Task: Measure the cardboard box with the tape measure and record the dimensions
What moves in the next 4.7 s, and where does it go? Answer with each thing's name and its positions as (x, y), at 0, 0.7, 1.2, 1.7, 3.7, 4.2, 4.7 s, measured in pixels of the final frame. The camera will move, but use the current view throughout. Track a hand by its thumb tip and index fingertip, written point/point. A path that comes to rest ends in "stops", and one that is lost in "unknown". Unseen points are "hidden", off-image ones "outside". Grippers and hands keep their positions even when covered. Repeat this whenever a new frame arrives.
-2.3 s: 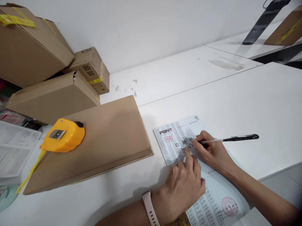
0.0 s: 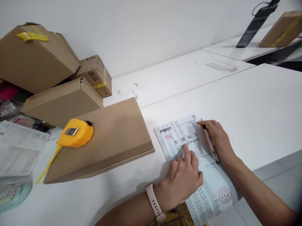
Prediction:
yellow tape measure: (76, 133) (81, 132) outside outside (48, 139) (44, 142) (32, 148)
black and clear pen: (210, 142) (193, 140) stops
left hand: (200, 171)/(191, 150) (91, 131)/(80, 120) outside/(126, 201) outside (36, 131)/(50, 127) (33, 134)/(49, 129) unknown
right hand: (204, 130)/(196, 124) (203, 127)/(195, 123) (217, 160)/(199, 152) outside unknown

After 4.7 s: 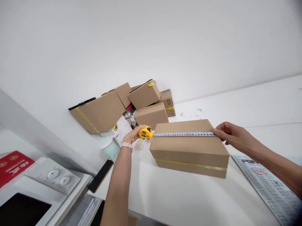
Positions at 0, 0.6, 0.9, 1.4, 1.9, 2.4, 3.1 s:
yellow tape measure: (146, 133) (145, 134) (143, 159) (191, 211) (202, 192) (204, 197) (148, 165)
right hand: (211, 128)/(217, 136) (211, 130)/(215, 135) (223, 125)/(225, 127) (191, 119)/(193, 122) (186, 119)/(189, 124) (185, 119)/(190, 123) (223, 150)/(219, 133)

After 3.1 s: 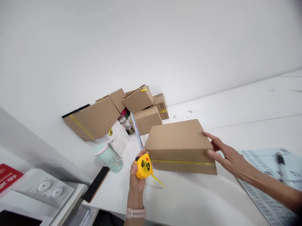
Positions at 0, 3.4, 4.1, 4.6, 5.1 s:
yellow tape measure: (143, 166) hidden (164, 133) (163, 131) (163, 131)
plain cardboard box with yellow tape stripe: (180, 146) (177, 141) stops
black and clear pen: (282, 168) (282, 168) outside outside outside
right hand: (209, 147)/(206, 132) outside/(282, 185) (295, 161)/(298, 168) (286, 165)/(297, 176) (282, 167)/(292, 175)

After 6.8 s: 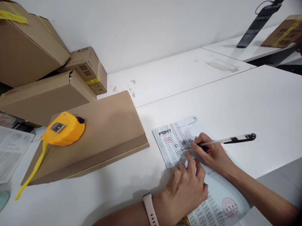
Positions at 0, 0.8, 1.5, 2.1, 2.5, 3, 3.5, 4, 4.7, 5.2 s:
yellow tape measure: (64, 129) (64, 129) (64, 129) (64, 129) (64, 129) (64, 129) (64, 129) (64, 129) (72, 127) outside
black and clear pen: (225, 141) (224, 141) (225, 140) (224, 139) (226, 140) (226, 139) (226, 140) (228, 155) (226, 183) (226, 183)
left hand: (207, 181)/(196, 161) (207, 181)/(196, 161) (206, 181)/(196, 160) (206, 181)/(196, 160) (206, 181)/(196, 160) (206, 182)/(196, 160) (206, 182)/(196, 160) (205, 181)/(195, 159) (83, 127)/(63, 112) outside/(113, 210)
right hand: (191, 143)/(198, 149) (191, 143)/(198, 149) (191, 142)/(199, 148) (192, 142)/(199, 148) (193, 142)/(199, 148) (193, 142)/(200, 148) (193, 141)/(200, 147) (199, 135)/(197, 133) (202, 131)/(196, 128) (202, 182)/(175, 172)

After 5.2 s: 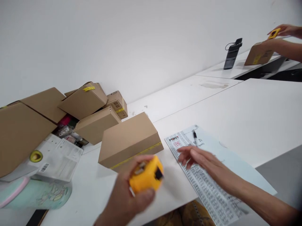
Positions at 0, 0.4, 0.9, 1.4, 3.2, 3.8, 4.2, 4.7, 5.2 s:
yellow tape measure: (147, 176) (140, 187) (79, 153) (91, 149) (160, 165) (101, 208) (94, 195) (83, 178) (156, 183)
plain cardboard box with yellow tape stripe: (131, 142) (131, 142) (131, 142) (131, 142) (131, 142) (131, 142) (133, 144) (138, 134) (135, 130)
left hand: (150, 181)/(148, 157) (138, 197)/(138, 164) (78, 150)/(85, 145) (89, 145)/(95, 143) (164, 169)/(160, 154) (100, 209)/(95, 187) (85, 200)/(96, 172) (76, 179)/(87, 155) (150, 171)/(156, 164)
right hand: (190, 149)/(178, 152) (166, 145)/(164, 165) (150, 112)/(154, 122) (142, 118)/(148, 122) (128, 119)/(135, 119) (154, 118)/(155, 124) (155, 128)/(151, 125) (143, 109)/(145, 113) (141, 107)/(139, 109)

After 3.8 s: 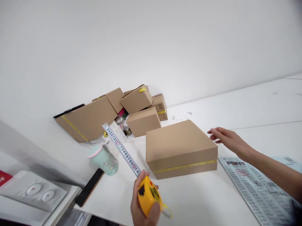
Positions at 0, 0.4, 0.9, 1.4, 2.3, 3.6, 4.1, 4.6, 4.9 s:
yellow tape measure: (150, 196) (146, 181) (143, 162) (217, 208) (202, 206) hidden outside (181, 168) (163, 148)
plain cardboard box with yellow tape stripe: (180, 149) (181, 149) (187, 140) (183, 135) (183, 135) (180, 154) (181, 149) stops
left hand: (153, 197)/(144, 173) (142, 181)/(146, 161) (142, 161)/(145, 144) (209, 189)/(212, 184) outside/(202, 186) unknown
right hand: (209, 128)/(207, 134) (216, 140)/(205, 134) (200, 114)/(199, 119) (196, 112)/(191, 113) (193, 117)/(178, 115) (223, 163)/(200, 152) (267, 163)/(259, 173) (294, 178)/(271, 168) outside/(277, 178)

